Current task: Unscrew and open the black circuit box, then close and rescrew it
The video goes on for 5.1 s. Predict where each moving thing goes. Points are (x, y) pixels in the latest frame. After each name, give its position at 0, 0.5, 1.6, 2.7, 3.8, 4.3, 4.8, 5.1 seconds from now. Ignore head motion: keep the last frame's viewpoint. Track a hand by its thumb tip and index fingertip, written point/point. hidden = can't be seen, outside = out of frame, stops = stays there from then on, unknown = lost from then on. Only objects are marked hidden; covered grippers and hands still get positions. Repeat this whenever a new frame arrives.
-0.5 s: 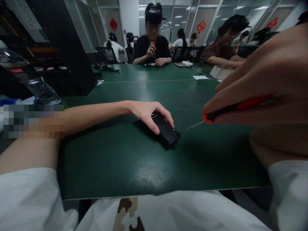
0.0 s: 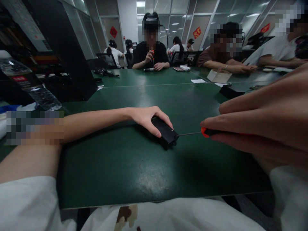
black circuit box: (165, 131) (160, 121) (160, 121) (161, 122) (161, 120) (162, 116) (159, 111) (159, 111)
orange and black screwdriver: hidden hidden (195, 116) (200, 131) (184, 128) (179, 119) (178, 110) (178, 112)
left hand: (158, 139)/(172, 132) (157, 127)/(166, 120) (157, 127)/(166, 121) (158, 127)/(166, 121) (159, 125)/(164, 119) (163, 120)/(166, 113) (158, 112)/(157, 105) (157, 112)/(156, 106)

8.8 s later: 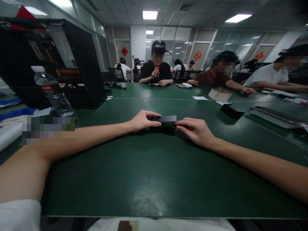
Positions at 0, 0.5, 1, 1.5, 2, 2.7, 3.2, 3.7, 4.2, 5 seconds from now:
orange and black screwdriver: (179, 126) (177, 129) (178, 129) (183, 128) (180, 127) (181, 128) (180, 132) (177, 140) stops
right hand: (178, 127)/(174, 126) (179, 131)/(173, 129) (178, 131)/(174, 128) (184, 130)/(180, 127) (183, 131)/(177, 128) (182, 131)/(176, 128) (183, 136)/(177, 133) (192, 148)/(180, 142) unknown

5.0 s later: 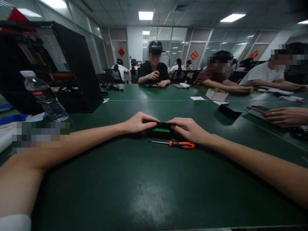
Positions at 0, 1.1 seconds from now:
left hand: (156, 126)/(160, 123) (152, 119)/(150, 123)
right hand: (172, 127)/(165, 126) (169, 124)/(171, 131)

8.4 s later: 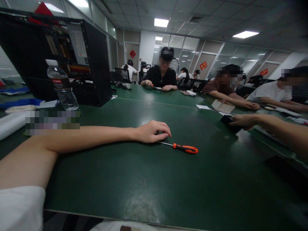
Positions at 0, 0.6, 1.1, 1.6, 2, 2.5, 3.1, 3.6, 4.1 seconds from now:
black circuit box: hidden (184, 120) (167, 133) (167, 139) (173, 147) (173, 147) (171, 142) stops
orange and black screwdriver: (178, 147) (178, 147) (178, 147) (173, 159) (188, 161) (189, 140) (191, 115) (190, 113) (195, 115)
left hand: (168, 137)/(171, 139) (165, 123)/(169, 116) (168, 130)/(171, 127) (170, 142)/(171, 134) (172, 148)/(178, 137) (174, 149)/(179, 143) (175, 145)/(176, 137) (175, 143)/(176, 135) (175, 142)/(176, 136)

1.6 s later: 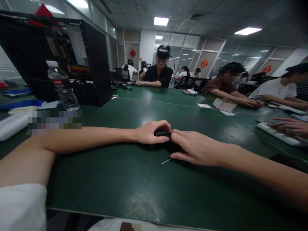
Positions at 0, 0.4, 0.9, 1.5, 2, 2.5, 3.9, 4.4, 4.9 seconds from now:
black circuit box: (167, 138) (173, 147) (173, 147) (171, 141) (170, 139) (171, 140) stops
orange and black screwdriver: (173, 158) (189, 160) (190, 139) (191, 114) (190, 112) (195, 114) (187, 113) (185, 114) (184, 117)
left hand: (170, 142)/(171, 133) (172, 147)/(178, 136) (174, 148)/(179, 142) (175, 144)/(176, 136) (175, 142)/(176, 134) (175, 141)/(176, 135) (175, 142)/(177, 134) (175, 143)/(176, 134) (173, 147)/(177, 136)
right hand: (171, 157)/(174, 147) (193, 161)/(190, 151) unknown

